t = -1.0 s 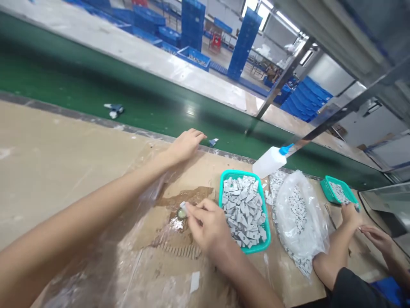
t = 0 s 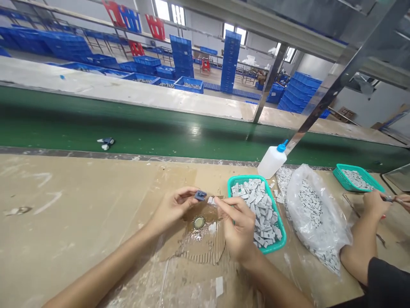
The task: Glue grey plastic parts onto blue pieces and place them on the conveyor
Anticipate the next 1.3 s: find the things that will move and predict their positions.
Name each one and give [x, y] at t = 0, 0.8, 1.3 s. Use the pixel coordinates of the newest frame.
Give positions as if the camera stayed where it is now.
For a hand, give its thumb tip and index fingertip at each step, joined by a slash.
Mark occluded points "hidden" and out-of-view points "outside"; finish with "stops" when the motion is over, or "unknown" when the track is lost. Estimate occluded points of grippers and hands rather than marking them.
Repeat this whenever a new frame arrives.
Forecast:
blue plastic piece: [201, 196] [204, 209] [204, 214]
small grey plastic part: [211, 200] [206, 205] [205, 208]
left hand: [202, 199]/[200, 194] [207, 211]/[208, 207] [209, 215]/[208, 204]
right hand: [226, 209]/[216, 198] [223, 212]/[207, 203] [213, 216]/[198, 207]

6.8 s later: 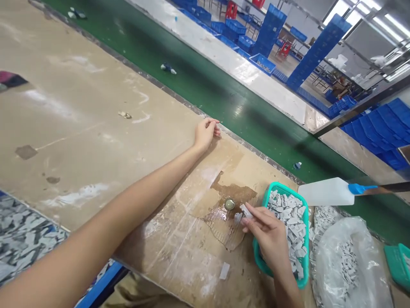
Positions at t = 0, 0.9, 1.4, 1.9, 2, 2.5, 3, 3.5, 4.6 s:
blue plastic piece: [298, 165] [298, 165] [298, 165] [298, 165] [298, 165] [298, 165] [298, 165] [246, 128] [228, 204]
small grey plastic part: [245, 210] [237, 204] [231, 203] [227, 203] [227, 202] [228, 202] [235, 200] [237, 199] [240, 205]
left hand: [215, 124]/[219, 124] [214, 122]/[217, 124] [214, 122]/[215, 125] [213, 122]/[214, 125] [213, 122]/[214, 125] [216, 123]/[217, 126] [249, 133]/[263, 134] [251, 134]/[251, 130] [235, 217]/[241, 211]
right hand: [244, 219]/[244, 204] [239, 210]/[238, 204] [235, 211]/[234, 201] [232, 212]/[228, 203] [232, 212]/[227, 203] [233, 213]/[228, 202] [240, 210]/[232, 201] [242, 210]/[233, 199] [250, 220]/[245, 207]

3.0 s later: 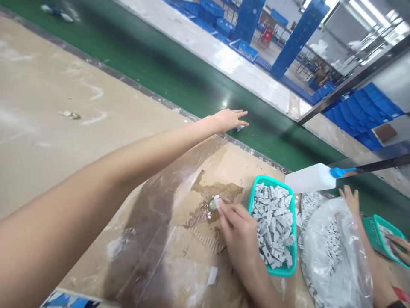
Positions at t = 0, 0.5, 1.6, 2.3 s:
blue plastic piece: [240, 127] [234, 120] [215, 212] [213, 209]
left hand: [230, 125]/[246, 125] [233, 127]/[233, 122] [215, 222]/[222, 214] [217, 214]/[222, 210]
right hand: [223, 211]/[214, 202] [226, 211]/[215, 200] [232, 222]/[223, 212] [227, 219]/[214, 206]

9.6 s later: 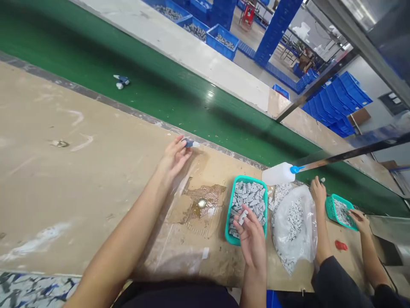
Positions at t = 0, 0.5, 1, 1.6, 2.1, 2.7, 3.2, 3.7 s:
blue plastic piece: [189, 143] [194, 160] [191, 159] [191, 157] [190, 157] [199, 170] [203, 186] [202, 186]
small grey plastic part: [243, 217] [226, 208] [209, 206] [201, 204] [198, 204] [206, 202] [206, 188] [203, 185]
left hand: [187, 144]/[182, 138] [195, 166]/[197, 158] [192, 163]/[195, 158] [193, 160]/[197, 155] [193, 160]/[198, 155] [199, 177]/[204, 170] [199, 194]/[207, 182] [197, 194]/[207, 182]
right hand: [246, 217]/[244, 207] [223, 213]/[225, 207] [210, 209]/[209, 203] [201, 209]/[202, 204] [199, 210]/[199, 205] [206, 208]/[208, 201] [209, 195]/[206, 188] [209, 192]/[204, 185]

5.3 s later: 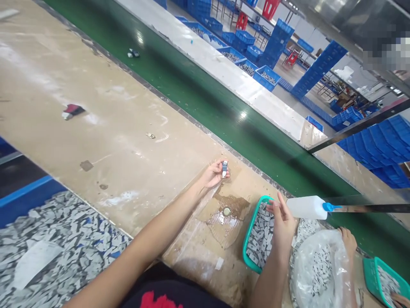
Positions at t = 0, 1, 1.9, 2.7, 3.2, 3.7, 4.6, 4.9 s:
blue plastic piece: [225, 169] [260, 199] [269, 216] [265, 218] [244, 168] [226, 134] [213, 129] [213, 129]
small grey plastic part: [225, 163] [269, 202] [266, 203] [261, 206] [247, 165] [226, 131] [216, 133] [216, 133]
blue plastic piece: hidden hidden [307, 184] [307, 184] [307, 184] [307, 184] [298, 177] [282, 173]
left hand: [224, 171]/[226, 163] [273, 194]/[273, 201] [277, 217]/[292, 218] [280, 224]/[292, 224] [252, 166]/[258, 167] [239, 140]/[237, 135] [278, 175]/[282, 170] [260, 169]/[257, 163]
right hand: [274, 205]/[281, 194] [274, 206]/[272, 199] [281, 222]/[293, 196] [283, 232]/[287, 201] [280, 214]/[278, 213] [273, 218]/[268, 212] [284, 214]/[278, 213] [278, 216]/[275, 212]

